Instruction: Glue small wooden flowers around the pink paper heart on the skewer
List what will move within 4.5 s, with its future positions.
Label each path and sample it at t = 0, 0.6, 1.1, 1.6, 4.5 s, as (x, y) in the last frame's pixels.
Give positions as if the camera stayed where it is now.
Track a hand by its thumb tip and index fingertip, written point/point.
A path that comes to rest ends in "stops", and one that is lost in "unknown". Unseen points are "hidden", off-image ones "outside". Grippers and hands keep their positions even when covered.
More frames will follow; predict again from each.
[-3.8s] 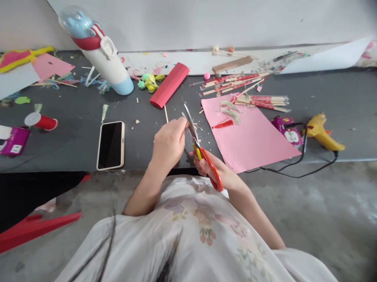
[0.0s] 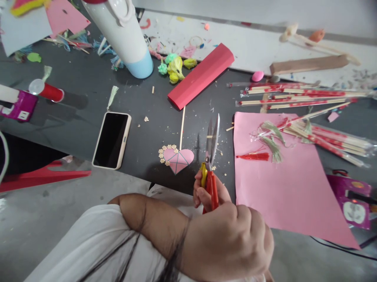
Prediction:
scissors with red and yellow handles: (209, 161) (207, 162) (206, 175) (204, 185) (203, 163)
short wooden stick piece: (210, 136) (208, 136) (199, 169) (196, 170) hidden
left hand: (255, 228)/(247, 232) (251, 227)/(246, 228) (189, 179)/(198, 168) (188, 177)/(191, 171) (241, 223)/(245, 233)
right hand: (196, 185)/(196, 179) (195, 185)/(195, 177) (194, 205)/(197, 194) (195, 215)/(198, 208) unknown

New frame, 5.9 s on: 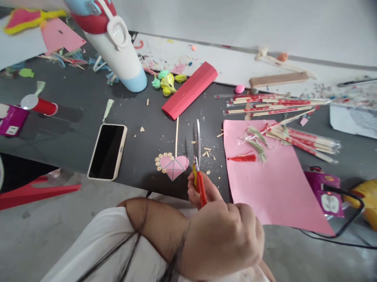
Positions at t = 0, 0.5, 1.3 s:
scissors with red and yellow handles: (196, 163) (194, 171) (193, 194)
short wooden stick piece: hidden (188, 147) (189, 176)
left hand: (246, 221)/(238, 223) (203, 214)/(213, 209) (182, 183)/(185, 178)

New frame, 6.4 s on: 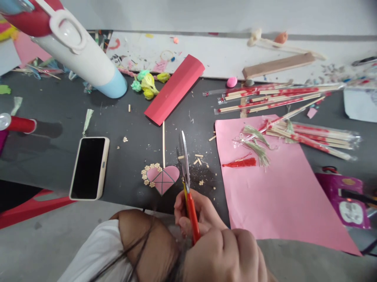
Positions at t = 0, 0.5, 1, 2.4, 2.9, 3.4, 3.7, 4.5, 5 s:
scissors with red and yellow handles: (186, 180) (184, 185) (181, 190) (186, 234) (185, 221) (191, 193) (195, 190) (173, 188) (173, 188)
short wooden stick piece: (181, 157) (179, 158) (177, 158) (179, 198) (179, 190) hidden hidden hidden hidden

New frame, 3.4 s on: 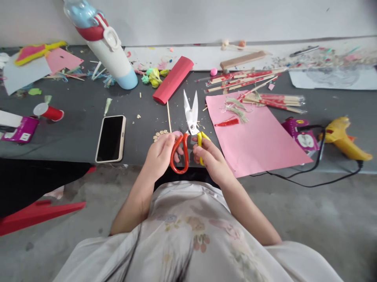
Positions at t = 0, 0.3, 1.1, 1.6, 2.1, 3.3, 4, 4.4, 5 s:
scissors with red and yellow handles: (193, 128) (195, 126) (181, 113) (181, 114) (182, 116) (203, 147) (201, 151) stops
left hand: (175, 135)/(181, 141) (183, 140)/(183, 141) (171, 131)/(169, 135) (170, 132)/(168, 136) (171, 133)/(170, 137) (184, 141)/(186, 141) (182, 143)/(187, 146) (184, 144)/(187, 147) (183, 143)/(184, 150)
right hand: (195, 146)/(191, 142) (200, 138)/(191, 139) (263, 127)/(217, 118) (273, 130)/(219, 118) (262, 134)/(220, 124) (194, 164)/(205, 155) (191, 174)/(203, 155) (191, 171)/(201, 154) (191, 163)/(203, 160)

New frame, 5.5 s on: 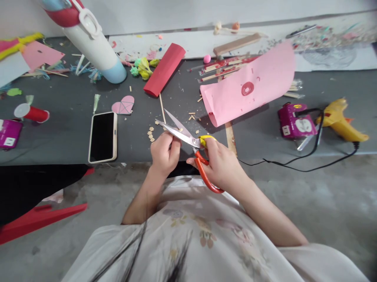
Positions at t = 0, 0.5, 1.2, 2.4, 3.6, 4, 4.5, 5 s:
right hand: (186, 157)/(200, 152) (187, 165)/(198, 146) (188, 155)/(201, 153) (186, 157)/(200, 154) (188, 161)/(200, 149) (188, 160)/(199, 149) stops

